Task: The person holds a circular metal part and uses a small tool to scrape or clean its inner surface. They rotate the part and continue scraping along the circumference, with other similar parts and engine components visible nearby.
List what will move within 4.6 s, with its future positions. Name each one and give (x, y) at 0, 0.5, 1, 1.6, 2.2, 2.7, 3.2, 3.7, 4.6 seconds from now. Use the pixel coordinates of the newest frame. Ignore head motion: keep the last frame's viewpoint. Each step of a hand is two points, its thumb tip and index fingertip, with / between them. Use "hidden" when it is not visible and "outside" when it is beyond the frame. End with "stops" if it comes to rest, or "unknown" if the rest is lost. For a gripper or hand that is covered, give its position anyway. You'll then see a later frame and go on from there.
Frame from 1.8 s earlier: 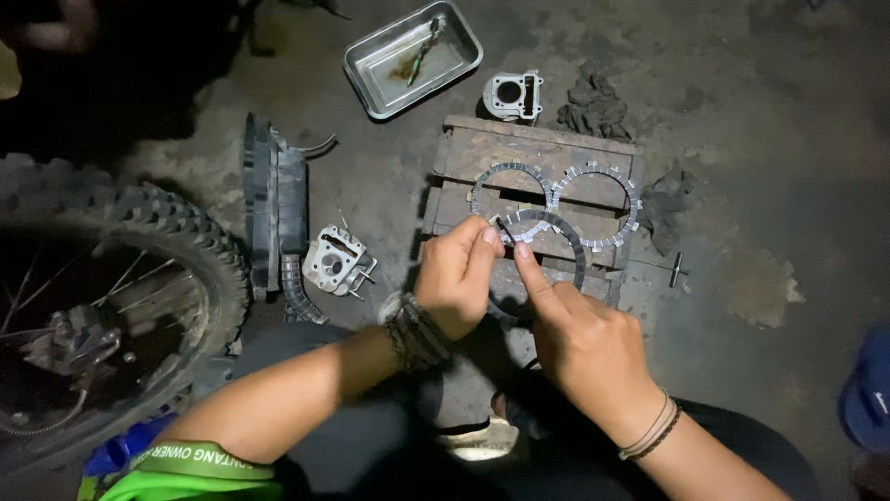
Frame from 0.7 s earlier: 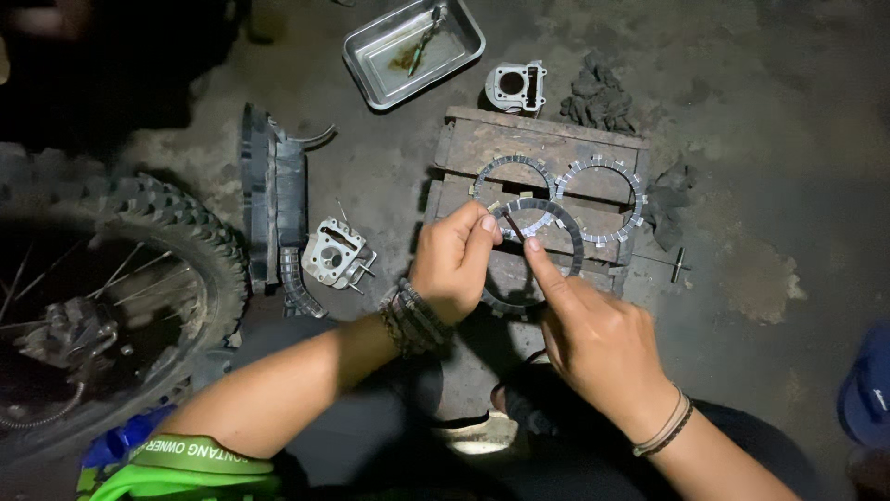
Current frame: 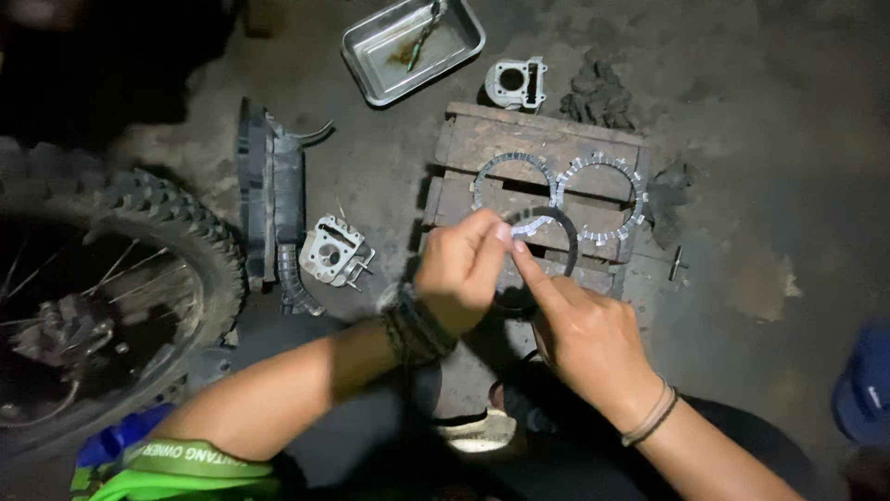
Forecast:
dark clutch friction plate ring: (527, 260) (523, 251) (522, 253) (555, 289) (527, 252) (527, 257) (520, 246) (522, 252) (515, 254)
small thin scraping blade: (510, 237) (517, 222) (516, 226) (534, 215) (514, 225) (509, 223) (517, 219) (513, 221) (511, 225)
left hand: (503, 228)/(508, 259) (489, 214)/(493, 240) (489, 217)/(493, 241) (525, 250)/(518, 271) (489, 217)/(496, 238) (490, 221)/(499, 243) (483, 207)/(488, 232) (487, 213)/(494, 237) (492, 219)/(487, 242)
right hand: (553, 312)/(517, 250) (562, 307)/(535, 244) (553, 311)/(532, 244) (558, 285)/(539, 227) (545, 307)/(531, 244) (565, 301)/(524, 244) (558, 305)/(535, 238) (554, 307)/(531, 239) (556, 311)/(526, 244)

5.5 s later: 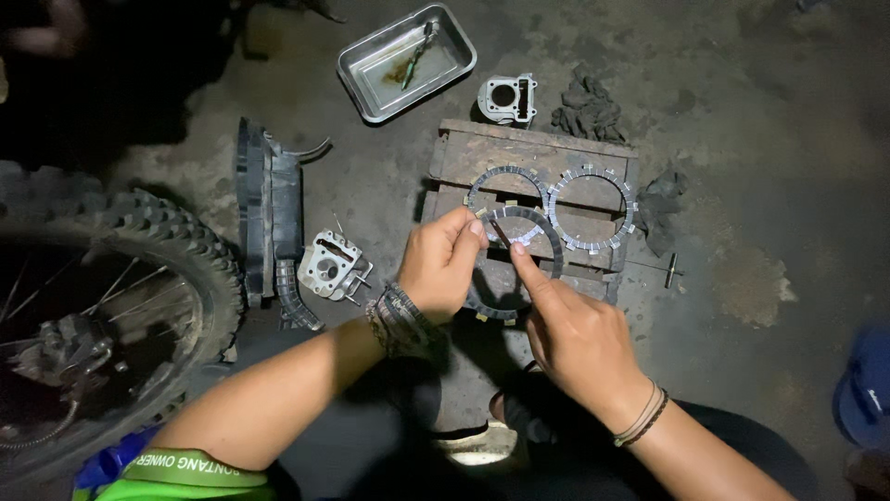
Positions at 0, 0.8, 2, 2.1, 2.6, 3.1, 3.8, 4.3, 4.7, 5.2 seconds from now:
right hand: (538, 313)/(518, 252) (546, 318)/(515, 258) (540, 317)/(515, 253) (541, 318)/(514, 255) (546, 318)/(524, 252) (541, 316)/(519, 249) (541, 318)/(517, 252) (543, 314)/(517, 250) (543, 315)/(512, 252) (563, 314)/(527, 248)

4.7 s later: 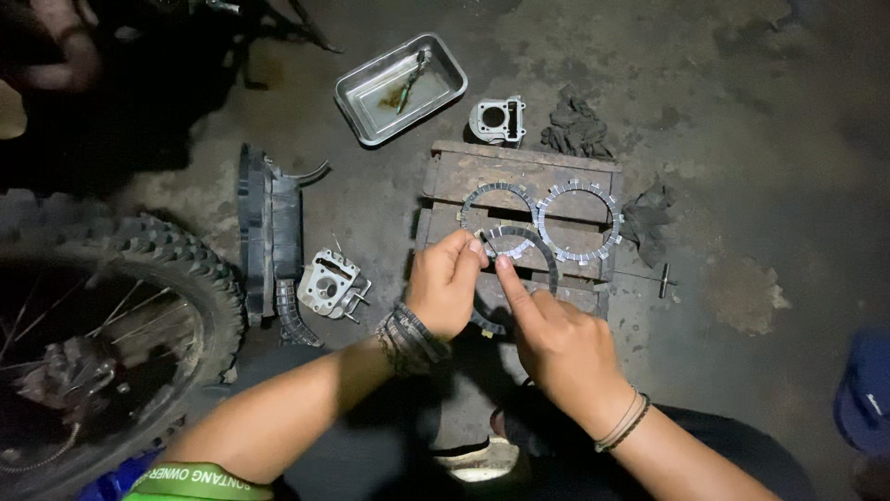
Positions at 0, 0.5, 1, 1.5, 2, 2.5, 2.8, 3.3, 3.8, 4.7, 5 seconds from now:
dark clutch friction plate ring: (506, 280) (495, 261) (506, 269) (508, 275) stops
left hand: (475, 246)/(481, 267) (461, 231)/(470, 251) (471, 237)/(481, 257) (477, 246)/(484, 268) (474, 239)/(484, 263) (471, 239)/(483, 263) (470, 239)/(482, 262) (471, 242)/(485, 268) (466, 236)/(478, 260) (465, 243)/(483, 264) (473, 245)/(487, 266)
right hand: (537, 324)/(503, 264) (555, 322)/(517, 259) (539, 323)/(511, 262) (547, 319)/(502, 263) (535, 311)/(500, 258) (536, 316)/(503, 259) (537, 319)/(501, 261) (537, 309)/(501, 259) (535, 317)/(506, 260) (537, 310)/(498, 263) (535, 310)/(498, 259)

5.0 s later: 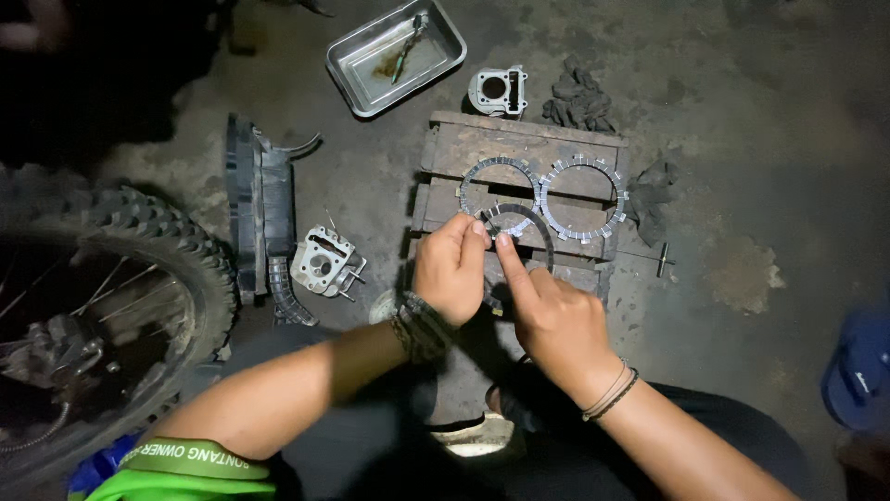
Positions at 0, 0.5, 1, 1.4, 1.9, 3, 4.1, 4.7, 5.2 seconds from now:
small thin scraping blade: (492, 227) (506, 221) (499, 225) (500, 222) (498, 222) (510, 222) (492, 224) (501, 218) (495, 223)
left hand: (472, 223)/(486, 245) (473, 213)/(483, 240) (473, 214)/(483, 241) (479, 223)/(489, 247) (464, 204)/(475, 230) (477, 219)/(487, 240) (468, 219)/(484, 244) stops
right hand: (536, 290)/(498, 237) (542, 301)/(518, 237) (537, 305)/(512, 241) (539, 303)/(512, 240) (540, 301)/(512, 239) (544, 300)/(519, 237) (541, 295)/(502, 240) stops

